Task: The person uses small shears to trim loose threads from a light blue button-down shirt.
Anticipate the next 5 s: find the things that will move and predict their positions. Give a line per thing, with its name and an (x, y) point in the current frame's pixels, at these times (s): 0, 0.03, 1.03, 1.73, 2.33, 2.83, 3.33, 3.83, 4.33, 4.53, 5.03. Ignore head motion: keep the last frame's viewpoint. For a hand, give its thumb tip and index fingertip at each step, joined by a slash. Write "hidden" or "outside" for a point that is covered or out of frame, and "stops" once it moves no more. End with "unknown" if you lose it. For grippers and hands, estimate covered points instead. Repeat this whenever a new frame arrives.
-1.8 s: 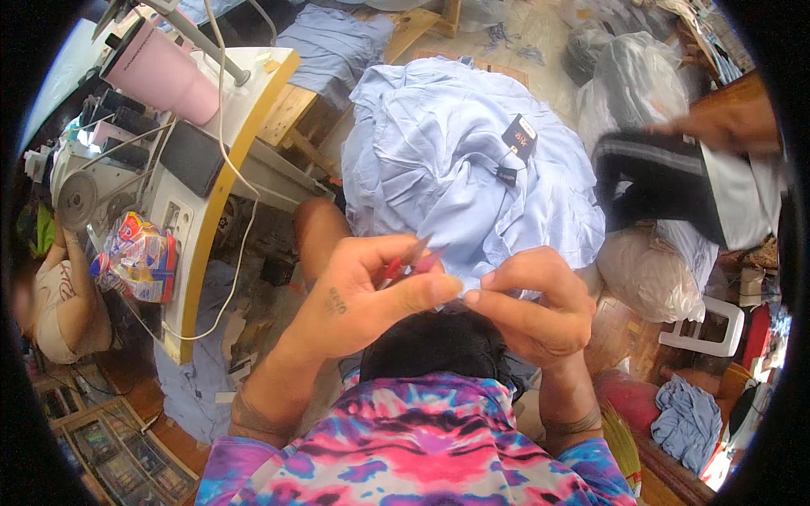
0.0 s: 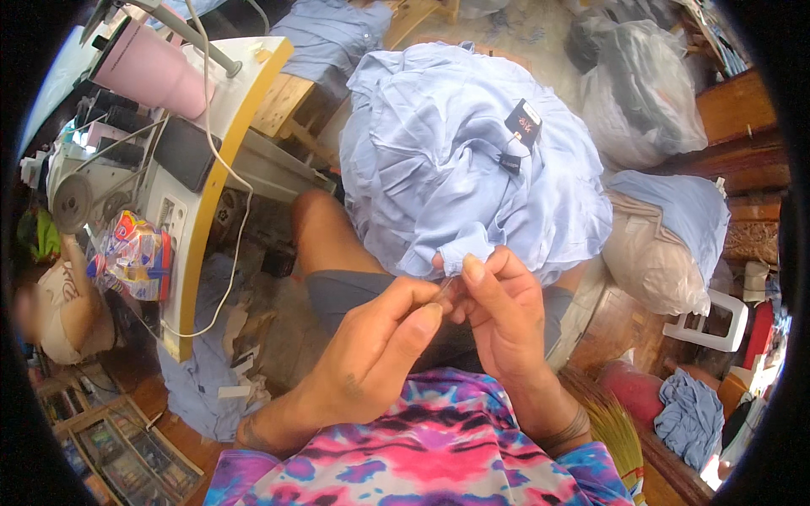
small red-handled thread shears: (438, 293) (438, 293) (427, 287) (427, 282) (423, 283) (404, 285) (380, 268) (386, 295) (377, 259) (370, 278) (396, 273)
light blue shirt with navy hang tag: (471, 175) (472, 175) (468, 173) (457, 174) stops
left hand: (430, 308)/(440, 304) (432, 307)/(441, 304) (416, 297)/(435, 307) (418, 292)/(433, 306) (415, 292)/(423, 311) (441, 284)/(432, 273) (415, 267)/(421, 272) (419, 289)/(406, 259) (414, 261)/(416, 269) (412, 271)/(412, 264) (421, 267)/(420, 262)
right hand: (475, 265)/(475, 278) (475, 266)/(474, 279) (468, 258)/(462, 279) (462, 263)/(458, 278) (451, 273)/(448, 279) (463, 267)/(463, 281) (454, 270)/(454, 275) (456, 265)/(456, 270) (459, 271)/(456, 273) (465, 267)/(464, 267) (448, 274)/(454, 271)

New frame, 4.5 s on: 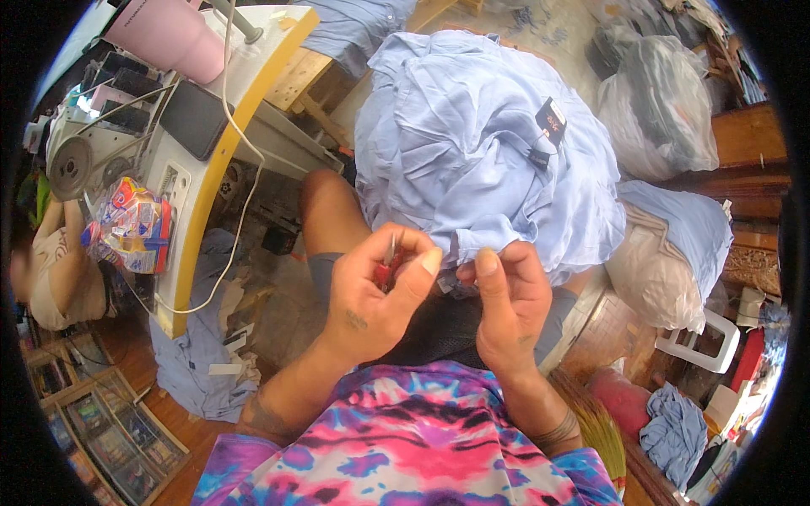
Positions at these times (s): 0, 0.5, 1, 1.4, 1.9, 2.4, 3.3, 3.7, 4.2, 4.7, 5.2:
small red-handled thread shears: (387, 263) (414, 261) (403, 256) (436, 259) (434, 261) (426, 266) (417, 256) (383, 234) (386, 272) (393, 329) (424, 288)
light blue shirt with navy hang tag: (485, 162) (488, 162) (486, 159) (481, 160) (484, 162) (482, 163) (486, 161) (484, 161) (508, 157) (518, 175) (511, 173)
left hand: (432, 260)/(432, 252) (440, 256)/(440, 250) (436, 253)/(441, 248) (434, 275)/(451, 278) (431, 275)/(446, 279) (434, 275)/(439, 270) (421, 266)/(429, 265) (422, 236)/(425, 239) (441, 264)/(437, 231) (433, 305)/(428, 298) (456, 281)/(453, 277)
right hand: (487, 260)/(485, 260) (468, 266)/(473, 263) (478, 248)/(471, 254) (464, 255)/(466, 259) (463, 254)/(465, 260) (456, 258)/(458, 262) (459, 253)/(458, 256) (464, 252)/(460, 256) (465, 248)/(472, 256) (539, 153)/(558, 128) (532, 72)/(528, 41)

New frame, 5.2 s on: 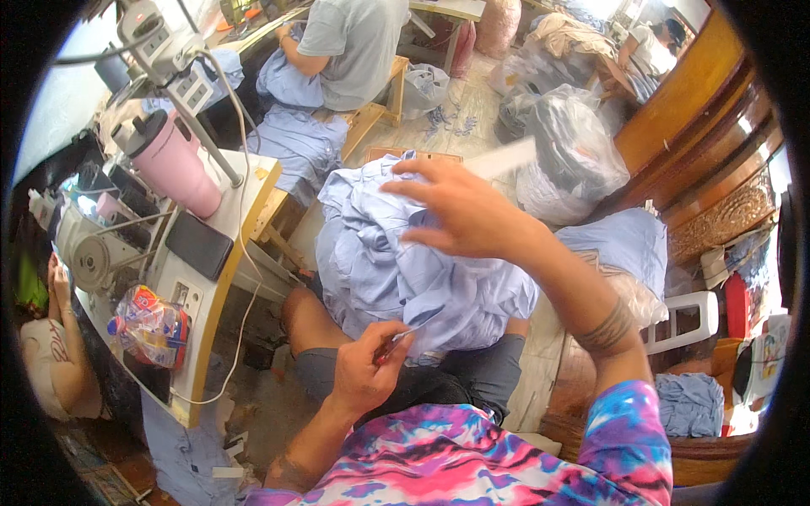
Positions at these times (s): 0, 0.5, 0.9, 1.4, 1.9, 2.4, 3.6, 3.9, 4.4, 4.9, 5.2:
small red-handled thread shears: (386, 349) (393, 371) (397, 355) (382, 369) (392, 371) (424, 371) (411, 377) (407, 380) stops
light blue shirt with navy hang tag: (424, 263) (415, 265) (424, 272) (423, 272) (425, 269) (422, 269) (409, 276) stops
left hand: (406, 340)/(403, 338) (413, 365)/(410, 356) (415, 350)/(409, 345) (410, 366)/(406, 368) (409, 372)/(413, 366) (413, 370)/(437, 381) (397, 379)/(426, 392) (394, 381)/(422, 395) (394, 382)/(420, 399) (391, 380)/(419, 395) (386, 378)/(418, 393)
right hand: (418, 201)/(413, 183) (483, 211)/(491, 213) (373, 171)/(403, 181) (432, 366)/(411, 363) (449, 343)/(438, 343) (450, 344)/(439, 343) (435, 351)/(425, 352) (433, 352)/(422, 355) (432, 353)/(422, 356) (424, 362)/(417, 356) (421, 372)/(417, 360)

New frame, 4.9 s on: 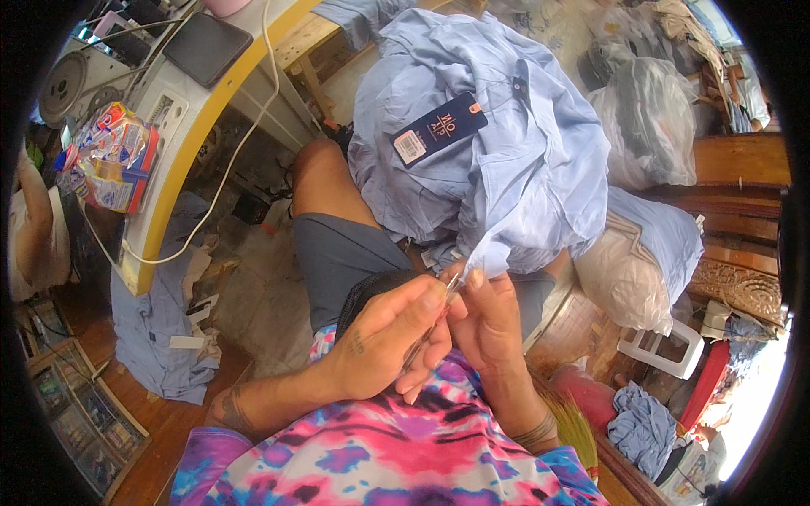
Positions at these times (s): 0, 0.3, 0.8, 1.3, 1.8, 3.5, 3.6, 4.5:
small red-handled thread shears: (445, 293) (445, 288) (447, 292) (454, 292) (451, 292) (434, 297) (434, 296) (429, 291)
left hand: (434, 286)/(459, 317) (426, 280)/(458, 313) (428, 277)/(450, 311) (439, 283)/(458, 323) (435, 280)/(454, 321) (443, 308)/(443, 295) (443, 307)/(441, 296) (438, 302)/(440, 297)
right hand: (477, 270)/(464, 257) (465, 283)/(461, 262) (460, 288)/(463, 260) (465, 286)/(465, 260) (469, 285)/(466, 265) (478, 259)/(462, 259) stops

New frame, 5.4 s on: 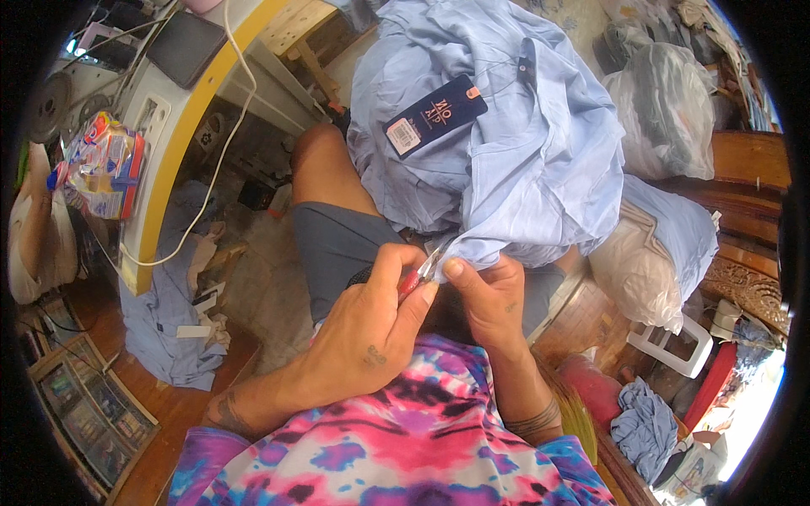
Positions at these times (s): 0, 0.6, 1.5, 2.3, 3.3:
small red-handled thread shears: (418, 276) (428, 263) (425, 245) (433, 187) (467, 225)
light blue shirt with navy hang tag: (492, 142) (508, 137) (514, 142) (506, 148) (524, 103)
left hand: (427, 290)/(415, 265) (437, 278)/(426, 252) (439, 267)/(431, 248) (449, 196)/(454, 203) (484, 246)/(488, 219)
right hand: (448, 264)/(445, 255) (448, 270)/(443, 259) (443, 294)/(438, 278) (425, 326)/(436, 313) (584, 174)/(595, 168)

